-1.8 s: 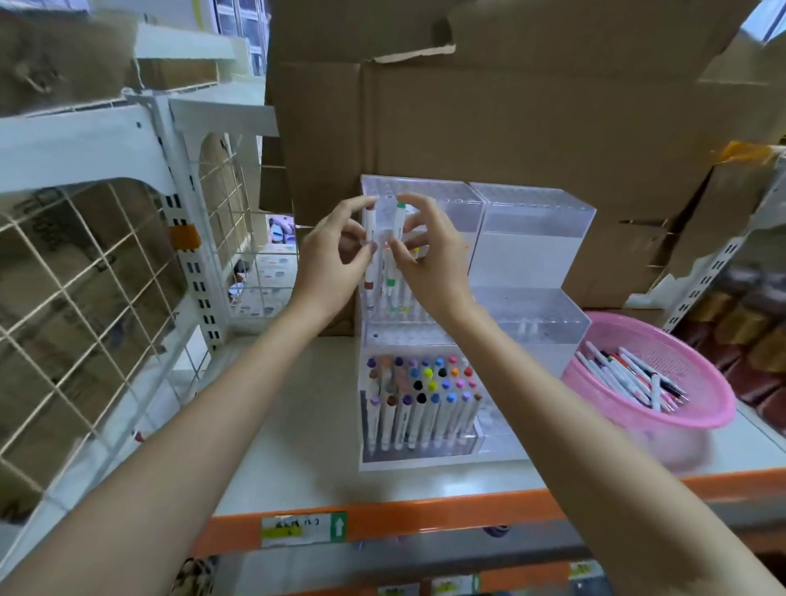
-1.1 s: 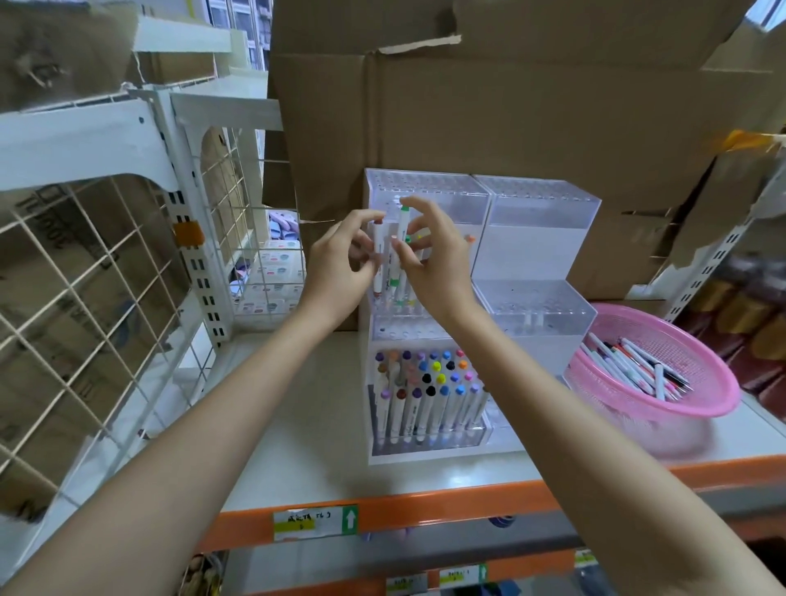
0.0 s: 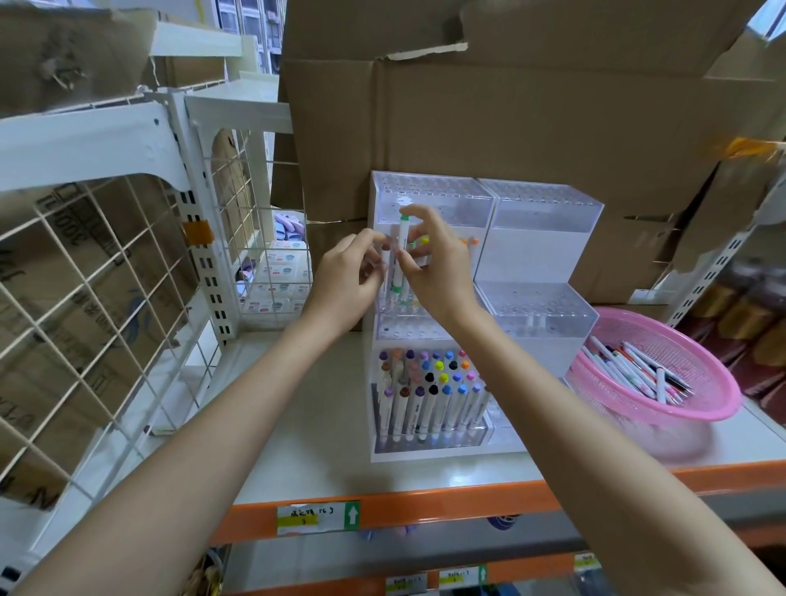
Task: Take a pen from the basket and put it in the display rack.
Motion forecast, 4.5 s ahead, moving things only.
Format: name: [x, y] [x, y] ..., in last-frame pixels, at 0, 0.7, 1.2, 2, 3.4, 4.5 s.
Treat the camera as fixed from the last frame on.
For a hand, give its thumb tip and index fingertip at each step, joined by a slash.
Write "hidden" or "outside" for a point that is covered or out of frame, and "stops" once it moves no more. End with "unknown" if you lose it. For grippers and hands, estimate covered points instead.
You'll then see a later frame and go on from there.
white marker with emerald green cap: [400, 253] [399, 271] [396, 274] stops
left hand: [381, 264]/[387, 245] [380, 265]/[387, 246] [382, 266]/[387, 247] [382, 267]/[390, 243] [626, 365]/[619, 352] [611, 364]/[600, 361]
right hand: [399, 249]/[403, 212] [395, 269]/[402, 237] [395, 272]/[397, 241] [407, 257]/[402, 246] [656, 370]/[652, 350] [634, 375]/[635, 364]

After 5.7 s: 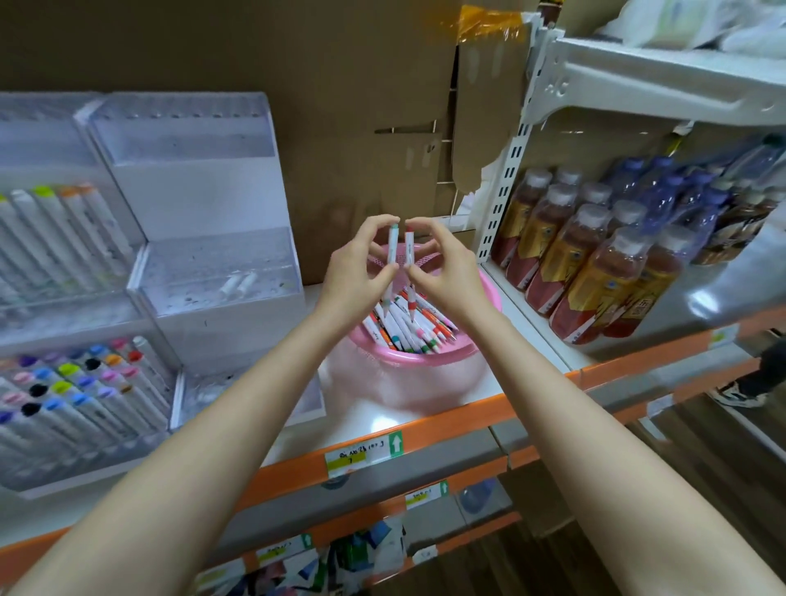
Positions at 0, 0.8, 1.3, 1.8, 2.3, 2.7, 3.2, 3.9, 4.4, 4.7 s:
white marker with mint cap: [391, 262] [83, 213] outside outside outside outside outside outside stops
white marker with red cap: [410, 267] [128, 207] outside outside outside outside outside outside outside outside
left hand: [395, 264]/[398, 222] [85, 200]/[50, 132] outside outside outside outside outside outside outside outside
right hand: [411, 267]/[404, 227] [145, 207]/[123, 143] outside outside outside outside outside outside outside [27, 249]/outside

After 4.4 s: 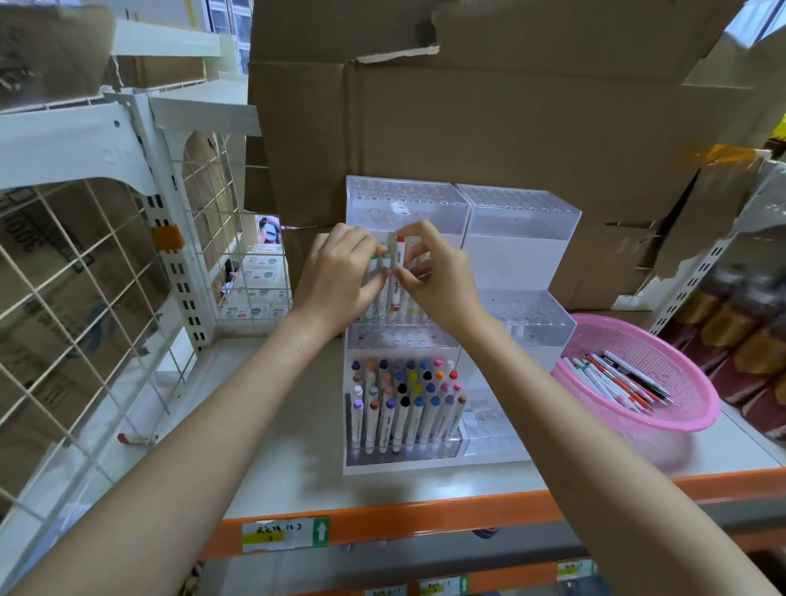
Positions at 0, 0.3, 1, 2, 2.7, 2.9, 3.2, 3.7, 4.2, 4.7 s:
white marker with red cap: [398, 273] [397, 286] hidden hidden hidden hidden hidden hidden [406, 288] [406, 288]
white marker with teal cap: hidden hidden hidden hidden hidden hidden [584, 375] [597, 354] [628, 337] [548, 266]
white marker with dark green cap: hidden hidden hidden hidden hidden hidden [630, 387] [647, 371] [643, 339] [563, 260]
left hand: [382, 268]/[375, 255] [381, 269]/[378, 255] [446, 279]/[447, 247] [604, 384]/[591, 356] [601, 383]/[581, 367] [586, 377]/[586, 375] [589, 371]/[589, 369] [601, 357]/[600, 323] [630, 335]/[643, 300] [551, 262]/[560, 215]
right hand: [395, 269]/[400, 240] [397, 284]/[401, 257] [454, 278]/[457, 246] [628, 380]/[623, 349] [620, 386]/[631, 385] [614, 377]/[641, 384] [613, 372]/[639, 388] [638, 353]/[636, 373] [644, 339]/[646, 299] [558, 257]/[577, 212]

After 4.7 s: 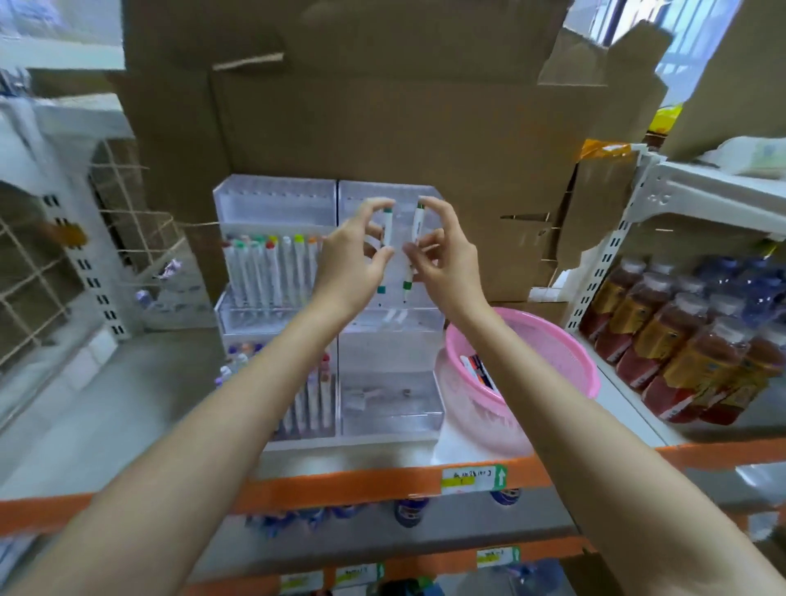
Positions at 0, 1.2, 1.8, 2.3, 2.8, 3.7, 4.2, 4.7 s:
white marker with teal cap: [384, 249] [277, 238] [282, 252] [283, 251] [283, 257] [285, 274] stops
white marker with dark green cap: [413, 246] [296, 236] [297, 245] [297, 248] [298, 249] [298, 266] [296, 269] [298, 275]
left hand: [392, 246]/[392, 203] [282, 229]/[272, 202] [281, 231]/[279, 216] [281, 222]/[283, 215] [281, 230]/[279, 221] [274, 256]/[279, 238] [258, 269]/[269, 241] [259, 271]/[268, 240]
right hand: [408, 244]/[420, 201] [293, 229]/[299, 197] [294, 234]/[299, 207] [294, 235]/[298, 210] [294, 236]/[299, 211] [294, 259]/[298, 235] [298, 265]/[300, 243] [298, 261]/[295, 242]

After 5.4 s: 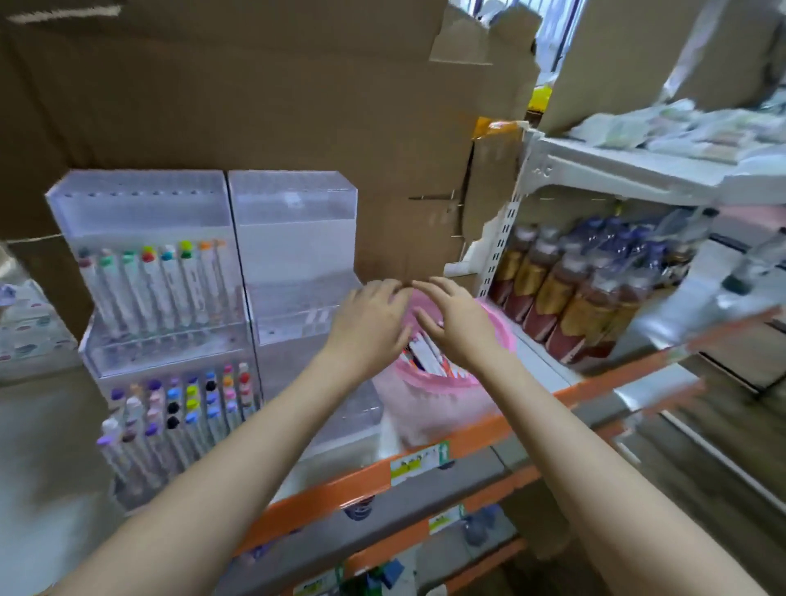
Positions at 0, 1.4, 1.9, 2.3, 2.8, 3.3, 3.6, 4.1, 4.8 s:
white marker with bright green cap: hidden [437, 349] [459, 298] [388, 263] [147, 223] [125, 221] [144, 237] [150, 244] [162, 259]
white marker with pink cap: hidden [456, 351] [460, 300] [398, 270] [235, 235] [211, 232] [224, 234] [219, 240] [227, 249]
left hand: [410, 324]/[405, 294] [428, 339]/[420, 326] [448, 290]/[451, 267] [379, 244]/[372, 217] [188, 201]/[168, 167] [193, 204]/[170, 170] [208, 223]/[190, 193] [206, 228]/[182, 202] [216, 246]/[196, 221]
right hand: [419, 308]/[415, 281] [453, 352]/[446, 328] [458, 304]/[454, 271] [397, 269]/[394, 230] [225, 235]/[224, 186] [211, 230]/[196, 185] [213, 230]/[216, 190] [205, 233]/[213, 195] [216, 245]/[220, 205]

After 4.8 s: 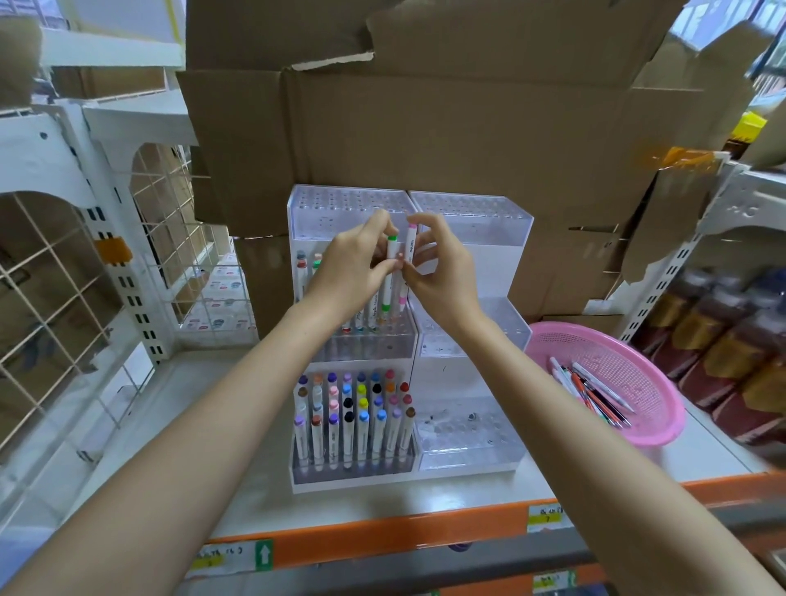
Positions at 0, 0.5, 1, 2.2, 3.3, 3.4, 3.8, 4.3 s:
white marker with bright green cap: [389, 273] [389, 287] [393, 295] stops
white marker with pink cap: [407, 264] [405, 269] [403, 276] hidden hidden hidden hidden [375, 292]
white marker with orange cap: hidden hidden hidden hidden hidden hidden [545, 400] [557, 368]
white marker with pale gray cap: hidden hidden hidden hidden hidden hidden [589, 384] [595, 368]
left hand: [401, 261]/[390, 237] [398, 263]/[390, 254] [392, 273]/[386, 264] [446, 310]/[451, 275] [547, 381]/[549, 384] [546, 381]/[549, 382] [554, 389]/[547, 371] [564, 362]/[563, 336]
right hand: [397, 259]/[409, 223] [400, 260]/[408, 231] [398, 262]/[406, 238] [457, 306]/[455, 260] [589, 383]/[584, 379] [591, 384]/[582, 374] [594, 390]/[592, 386] [594, 367]/[594, 367]

